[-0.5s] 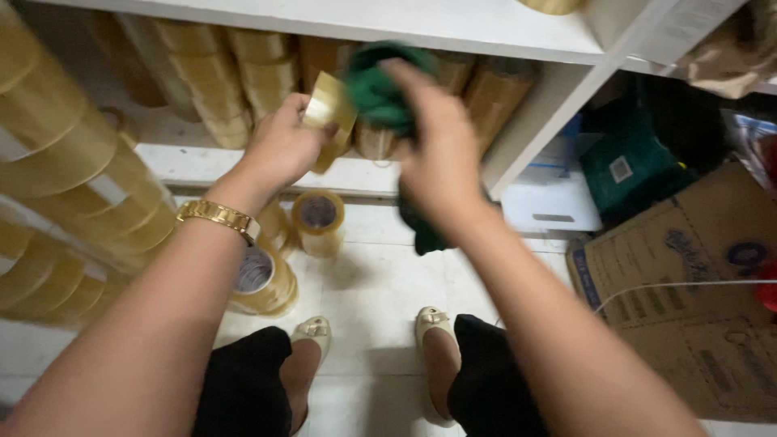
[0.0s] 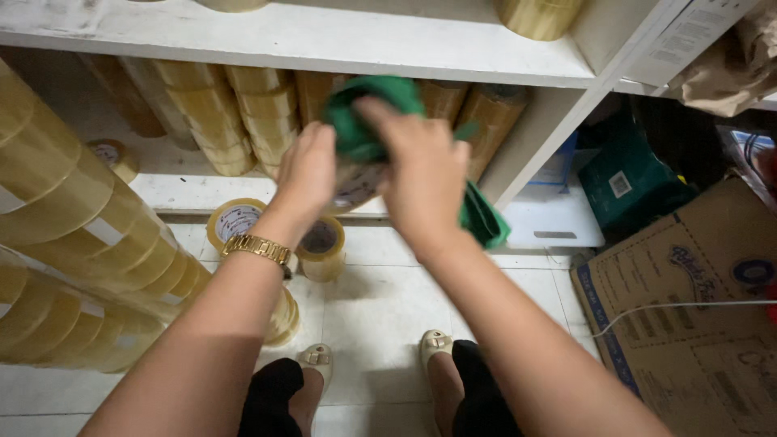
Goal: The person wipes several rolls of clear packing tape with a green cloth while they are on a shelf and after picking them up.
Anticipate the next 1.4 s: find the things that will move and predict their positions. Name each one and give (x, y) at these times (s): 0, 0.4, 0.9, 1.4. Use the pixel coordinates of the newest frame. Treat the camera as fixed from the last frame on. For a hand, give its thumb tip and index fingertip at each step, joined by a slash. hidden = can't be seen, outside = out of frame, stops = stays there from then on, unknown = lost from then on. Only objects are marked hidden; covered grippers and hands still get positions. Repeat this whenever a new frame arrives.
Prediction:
roll of clear packing tape: (348, 177) (331, 149) (326, 173) (323, 156)
green cloth: (379, 119) (377, 105) (333, 115) (358, 115)
left hand: (321, 134)/(334, 151) (281, 114)/(306, 134) (274, 118)/(295, 140) (271, 113)/(301, 143)
right hand: (395, 171)/(361, 103) (387, 161)/(372, 87) (363, 163)/(313, 118) (376, 164)/(330, 122)

